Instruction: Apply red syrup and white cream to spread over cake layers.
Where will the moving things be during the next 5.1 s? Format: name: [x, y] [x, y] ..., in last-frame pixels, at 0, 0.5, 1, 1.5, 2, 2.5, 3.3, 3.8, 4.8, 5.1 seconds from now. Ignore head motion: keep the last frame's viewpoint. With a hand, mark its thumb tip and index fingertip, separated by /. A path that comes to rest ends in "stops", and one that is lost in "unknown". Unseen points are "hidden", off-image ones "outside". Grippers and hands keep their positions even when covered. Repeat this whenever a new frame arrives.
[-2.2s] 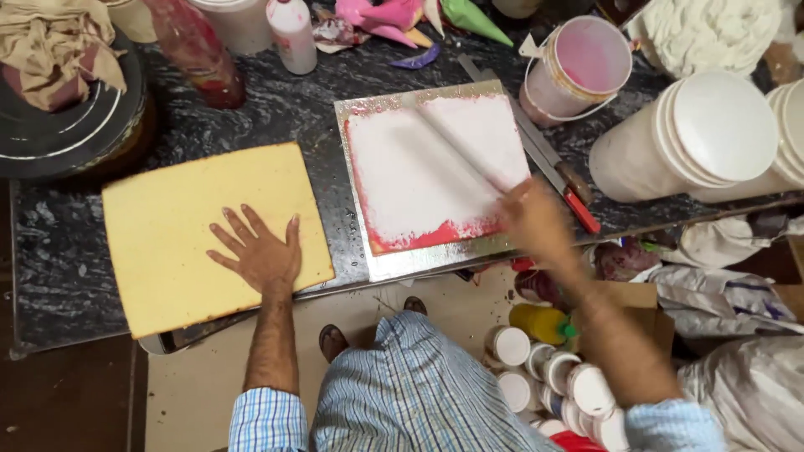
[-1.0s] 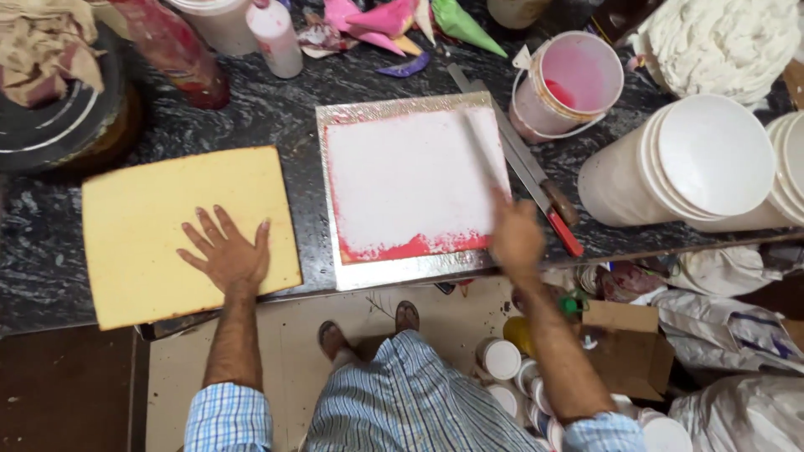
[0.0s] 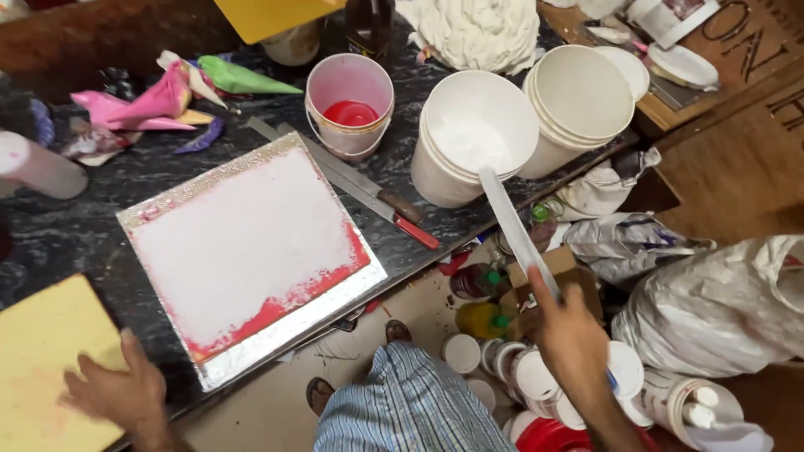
long palette knife with blue handle: [528, 255] [545, 198] [639, 253] [528, 258] [553, 279] [388, 273] [253, 360] [424, 259] [333, 308] [317, 308]
white plastic bucket of cream: [472, 138] [472, 138] [515, 181] [538, 168] [498, 130] [461, 137] stops
left hand: [137, 336]/[87, 353] [464, 172]/[441, 164] [538, 161]/[507, 148] [563, 187]/[529, 163] [458, 126]/[444, 150] [280, 333]/[270, 324] [178, 421]/[87, 375] [182, 419]/[96, 373] [183, 414]/[98, 367] [189, 414]/[102, 369]
right hand: [540, 320]/[535, 264] [562, 213]/[555, 229] [666, 298]/[658, 264] [556, 281]/[539, 259] [578, 311]/[554, 298] [414, 304]/[406, 279] [286, 384]/[272, 357] [421, 295]/[421, 272] [346, 339]/[332, 317] [337, 345]/[326, 317]

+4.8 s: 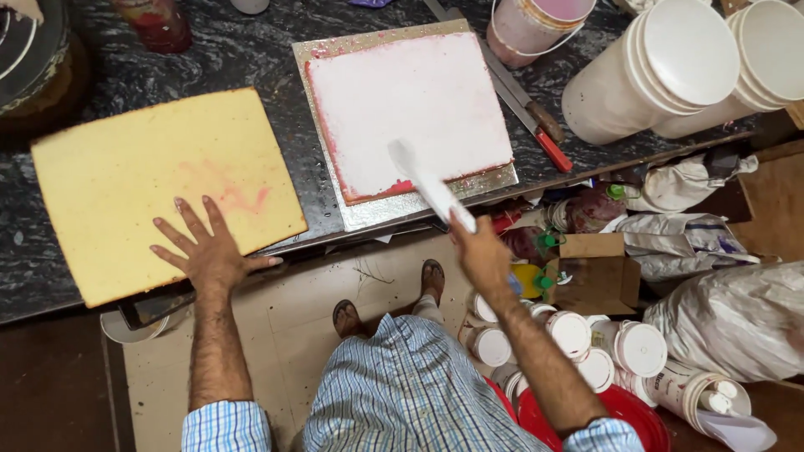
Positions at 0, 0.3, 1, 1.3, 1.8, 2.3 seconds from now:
long palette knife with blue handle: [450, 207] [431, 204] [513, 135] [488, 99] [391, 137] [388, 140]
left hand: [276, 269]/[206, 201] [281, 270]/[209, 204] [282, 273]/[207, 210] [279, 276]/[208, 212] [289, 276]/[210, 215] [291, 278]/[213, 218]
right hand: [455, 239]/[447, 216] [441, 243]/[440, 214] [519, 160]/[520, 136] [505, 137]/[499, 118] [404, 166]/[405, 149] [406, 170]/[401, 146]

